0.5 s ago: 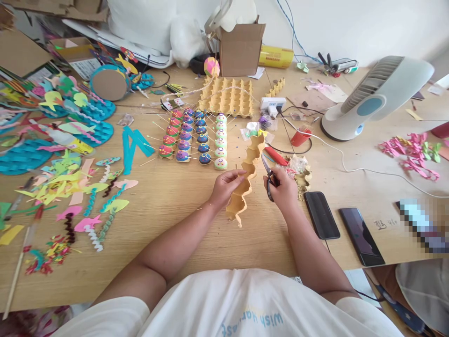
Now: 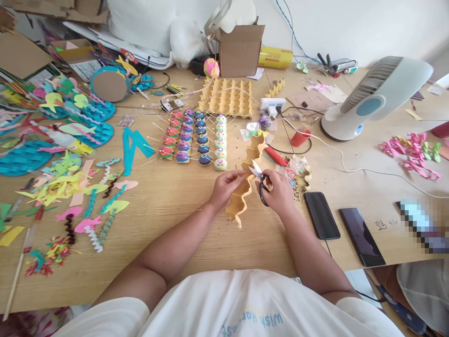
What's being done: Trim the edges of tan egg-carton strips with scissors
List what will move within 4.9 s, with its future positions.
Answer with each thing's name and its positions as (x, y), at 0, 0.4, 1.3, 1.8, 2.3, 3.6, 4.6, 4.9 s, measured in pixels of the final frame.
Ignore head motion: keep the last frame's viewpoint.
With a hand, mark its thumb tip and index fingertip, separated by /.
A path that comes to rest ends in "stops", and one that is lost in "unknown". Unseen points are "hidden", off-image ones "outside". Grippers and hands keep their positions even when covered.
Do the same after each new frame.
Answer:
tan egg-carton strip: (246, 180) (246, 180) (245, 180) (245, 180) (257, 182) (244, 183) stops
black-handled scissors: (262, 179) (262, 179) (263, 178) (268, 176) (280, 170) (269, 174) (263, 187) (263, 187)
left hand: (246, 177)/(244, 173) (246, 178)/(244, 173) (247, 178)/(244, 173) (246, 178)/(243, 175) (253, 189)/(251, 184) (242, 173)/(247, 164) (239, 171)/(240, 166) (240, 171)/(240, 167)
right hand: (257, 182)/(260, 176) (256, 181)/(260, 176) (256, 180)/(260, 177) (262, 177)/(267, 172) (270, 171)/(273, 168) (257, 179)/(262, 173) (253, 190)/(259, 193) (253, 190)/(258, 193)

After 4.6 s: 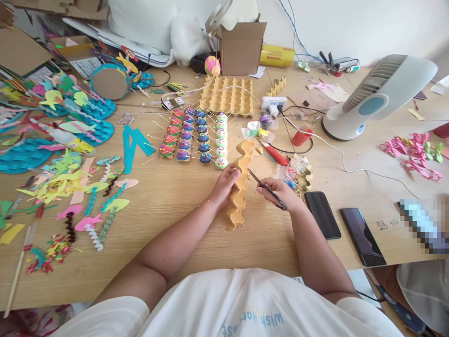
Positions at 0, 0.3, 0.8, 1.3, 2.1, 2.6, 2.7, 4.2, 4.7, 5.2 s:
tan egg-carton strip: (241, 183) (242, 182) (241, 182) (241, 182) (241, 182) (241, 182) (241, 182) (233, 191) (237, 191) (259, 174)
black-handled scissors: (264, 186) (264, 186) (263, 187) (262, 186) (263, 186) (261, 185) (261, 185) (291, 169) (282, 168) (268, 170)
right hand: (254, 189)/(260, 192) (254, 189)/(259, 193) (252, 191)/(257, 193) (253, 187)/(258, 192) (254, 186)/(260, 194) (253, 187)/(260, 195) (252, 187)/(259, 194) (274, 171)/(286, 165) (269, 174)/(278, 167) (258, 182)/(263, 175)

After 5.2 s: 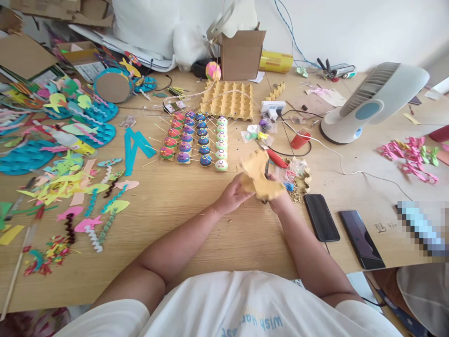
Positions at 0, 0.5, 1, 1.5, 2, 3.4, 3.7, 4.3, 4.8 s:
tan egg-carton strip: (258, 176) (244, 146) (234, 150) stops
black-handled scissors: (267, 172) (270, 177) (256, 186) (255, 185) (256, 184) (257, 183) (260, 181) (255, 182) (254, 182)
right hand: (257, 184)/(262, 177) (259, 179)/(261, 176) (251, 192)/(254, 183) (253, 189)/(255, 180) (256, 187)/(256, 180) (257, 187)/(256, 180) (257, 185)/(258, 180) (252, 187)/(256, 178) (252, 188)/(254, 176)

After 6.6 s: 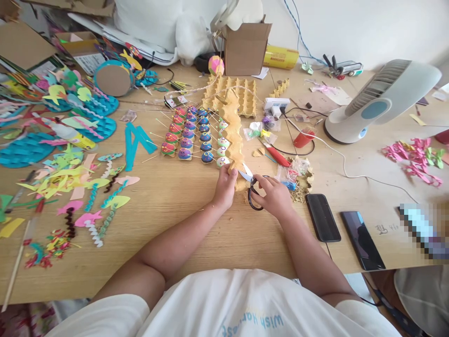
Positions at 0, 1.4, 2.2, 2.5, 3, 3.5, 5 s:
tan egg-carton strip: (234, 140) (226, 136) (241, 147) (244, 146) (239, 145) (239, 145) (252, 147)
black-handled scissors: (252, 183) (254, 180) (257, 182) (257, 183) (257, 180) (258, 180) (263, 182)
left hand: (235, 167)/(234, 164) (234, 168)/(235, 163) (233, 166)/(242, 170) (236, 167)/(242, 172) (237, 166)/(238, 169) (238, 167)/(238, 168) (238, 172)/(246, 174)

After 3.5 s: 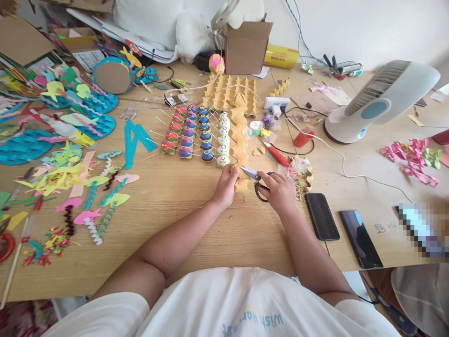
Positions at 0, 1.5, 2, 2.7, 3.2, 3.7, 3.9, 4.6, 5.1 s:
tan egg-carton strip: (239, 143) (252, 146) (253, 146) (254, 148) (259, 151) (258, 155) (261, 148) (259, 150) (255, 153)
black-handled scissors: (257, 179) (263, 181) (263, 181) (276, 176) (276, 175) (280, 173) (280, 174) (270, 179) (271, 178)
left hand: (238, 165)/(238, 167) (238, 171)/(246, 173) (238, 171)/(246, 173) (244, 172)/(245, 173) (241, 171)/(249, 173) (252, 181)/(252, 173) (252, 183)/(252, 177) (251, 177)/(253, 168) (248, 172)/(254, 166)
right hand: (257, 184)/(257, 173) (256, 188)/(257, 178) (255, 188)/(257, 178) (263, 179)/(267, 172) (259, 181)/(267, 172) (266, 179)/(272, 169) (265, 179)/(269, 170) (256, 188)/(262, 177) (256, 185)/(262, 174)

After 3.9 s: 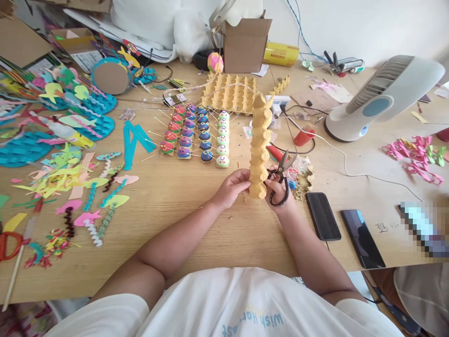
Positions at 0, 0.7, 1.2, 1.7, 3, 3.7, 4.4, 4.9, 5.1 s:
tan egg-carton strip: (260, 147) (259, 149) (255, 153) (258, 152) (232, 140) (230, 140) (235, 137) stops
black-handled scissors: (280, 173) (270, 179) (271, 177) (276, 174) (257, 184) stops
left hand: (252, 183)/(252, 177) (250, 177)/(253, 167) (247, 172)/(253, 166) (254, 186)/(252, 164) (234, 167)/(232, 151) (233, 166)/(232, 154) (238, 170)/(235, 150) stops
right hand: (265, 179)/(269, 170) (256, 187)/(262, 177) (256, 185)/(262, 173) (260, 179)/(267, 171) (255, 187)/(256, 180) (255, 185)/(258, 179) (253, 188)/(255, 180) (255, 185)/(256, 178) (256, 184)/(257, 179)

